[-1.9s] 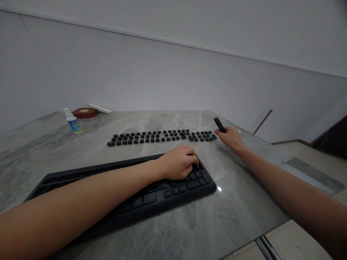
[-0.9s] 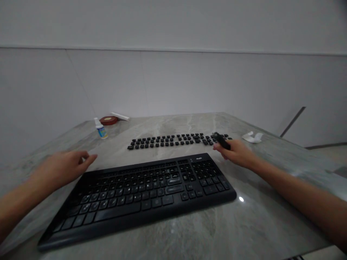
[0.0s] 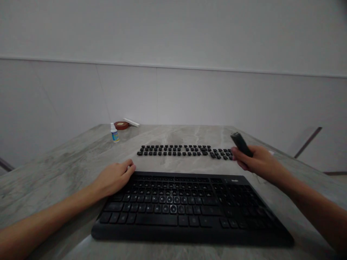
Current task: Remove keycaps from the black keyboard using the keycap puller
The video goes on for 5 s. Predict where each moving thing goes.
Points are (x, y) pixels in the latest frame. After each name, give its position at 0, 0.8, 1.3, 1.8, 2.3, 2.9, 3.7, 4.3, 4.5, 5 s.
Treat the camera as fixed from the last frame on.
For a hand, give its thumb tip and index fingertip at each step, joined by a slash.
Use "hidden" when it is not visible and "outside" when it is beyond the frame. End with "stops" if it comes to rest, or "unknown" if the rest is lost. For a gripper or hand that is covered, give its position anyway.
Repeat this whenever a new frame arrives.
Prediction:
black keyboard: (185, 204) (201, 205) stops
black-handled wire keycap puller: (245, 149) (145, 169) (145, 170) (144, 165) (146, 167) (149, 184) (146, 238) (159, 229) (155, 230) (149, 227)
left hand: (135, 165)/(133, 170) (126, 176)/(116, 186) (128, 188)/(125, 191) (117, 177)/(110, 184) (108, 229)/(141, 183) (139, 212)/(142, 201) (133, 210)/(130, 208) (131, 207)/(129, 210) (130, 207)/(127, 210) (133, 206)/(128, 207)
right hand: (229, 149)/(239, 163) (124, 170)/(125, 178) (133, 176)/(131, 177) (127, 169)/(126, 170) (134, 182)/(130, 184) (148, 198)/(138, 198) (156, 214)/(148, 217) (146, 211)/(137, 210) (147, 215)/(139, 213) (151, 218)/(136, 209)

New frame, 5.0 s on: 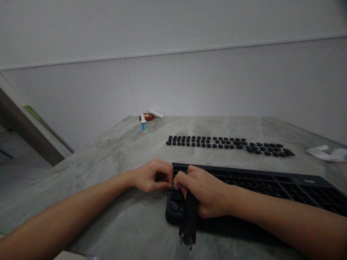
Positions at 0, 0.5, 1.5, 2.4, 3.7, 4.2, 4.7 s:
black-handled wire keycap puller: (190, 209) (184, 199) (180, 172) (179, 173) (195, 160) (196, 156) (196, 154)
left hand: (173, 189)/(168, 189) (174, 184)/(177, 187) (178, 193)/(180, 194) (178, 192)/(179, 194) (177, 178)/(186, 177) (175, 168)/(182, 167) (175, 166)/(181, 166)
right hand: (191, 202)/(177, 192) (189, 197)/(179, 192) (178, 182)/(185, 188) (181, 185)/(187, 190) (185, 168)/(197, 174) (183, 161)/(194, 170) (182, 160)/(190, 167)

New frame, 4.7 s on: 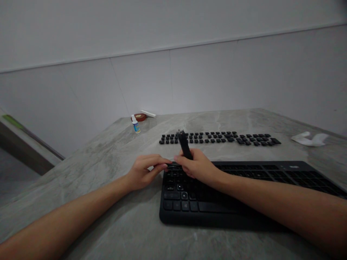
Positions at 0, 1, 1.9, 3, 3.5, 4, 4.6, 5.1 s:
wide black keycap: (171, 167) (171, 166) (174, 166) (159, 151) (162, 146) stops
left hand: (166, 166)/(172, 165) (166, 164)/(169, 169) (167, 171)/(176, 170) (158, 152)/(160, 149) (161, 148)/(163, 147) stops
right hand: (173, 158)/(181, 164) (175, 158)/(175, 155) (176, 166)/(181, 162) (180, 159)/(183, 157) stops

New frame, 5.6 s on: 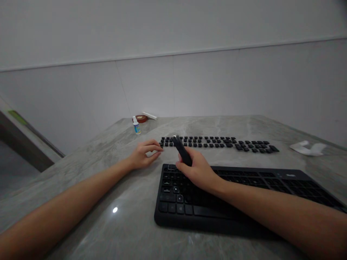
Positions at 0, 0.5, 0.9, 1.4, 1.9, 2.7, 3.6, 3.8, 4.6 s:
black-handled wire keycap puller: (184, 155) (177, 185) (179, 177) (181, 179) (192, 194) (201, 204) (198, 219) (193, 219) (186, 181)
left hand: (160, 153)/(165, 152) (170, 191)/(183, 181) (177, 184)/(182, 177) (181, 193)/(183, 186) (179, 191)/(178, 190) (176, 194)/(172, 198) (173, 190)/(171, 195) (172, 189)/(171, 195) (174, 186)/(177, 185)
right hand: (178, 163)/(181, 162) (183, 188)/(177, 190) (180, 185)/(172, 181) (184, 186)/(183, 184) (188, 189)/(192, 190) (179, 194)/(189, 198) (186, 196)/(191, 203) (186, 198)/(190, 202) (184, 185)/(185, 187)

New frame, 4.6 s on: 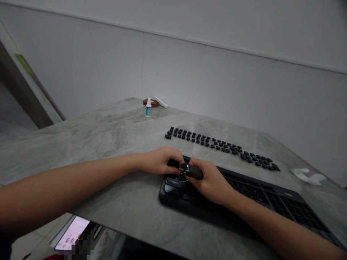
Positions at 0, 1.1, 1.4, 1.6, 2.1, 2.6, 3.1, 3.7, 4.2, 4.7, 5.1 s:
black-handled wire keycap puller: (193, 172) (199, 167) (193, 169) (191, 170) (189, 172) (204, 162) (202, 162) (201, 163) (216, 160) stops
small square black keycap: hidden hidden hidden hidden hidden hidden hidden hidden (189, 175) (181, 171) (171, 142)
left hand: (180, 173)/(184, 173) (181, 172)/(182, 175) (180, 172)/(183, 174) (181, 171)/(181, 172) (180, 171)/(181, 174) (177, 169)/(185, 181) (186, 181)/(184, 182) (186, 182)/(183, 184) (186, 179)/(196, 178) (178, 173)/(182, 177) (171, 143)/(172, 143)
right hand: (190, 176)/(191, 178) (191, 175)/(186, 175) (191, 175)/(186, 175) (191, 177)/(185, 176) (192, 178)/(185, 177) (190, 173)/(188, 175) (191, 174)/(188, 175) (192, 173)/(186, 176) (202, 167)/(197, 171) (202, 164)/(197, 169) (203, 164)/(197, 169)

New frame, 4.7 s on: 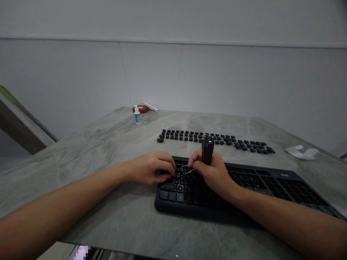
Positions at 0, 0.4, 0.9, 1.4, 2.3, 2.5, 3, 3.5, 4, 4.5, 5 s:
small square black keycap: (174, 174) (164, 146) (165, 148) (166, 147) (168, 145) (168, 144) (168, 143) (167, 142) stops
left hand: (172, 177)/(176, 180) (163, 147)/(165, 147) (161, 146)/(167, 143) (160, 147)/(169, 141) (169, 145)/(169, 145) (169, 144)/(170, 144) (168, 144)/(175, 138) (168, 143)/(172, 138) stops

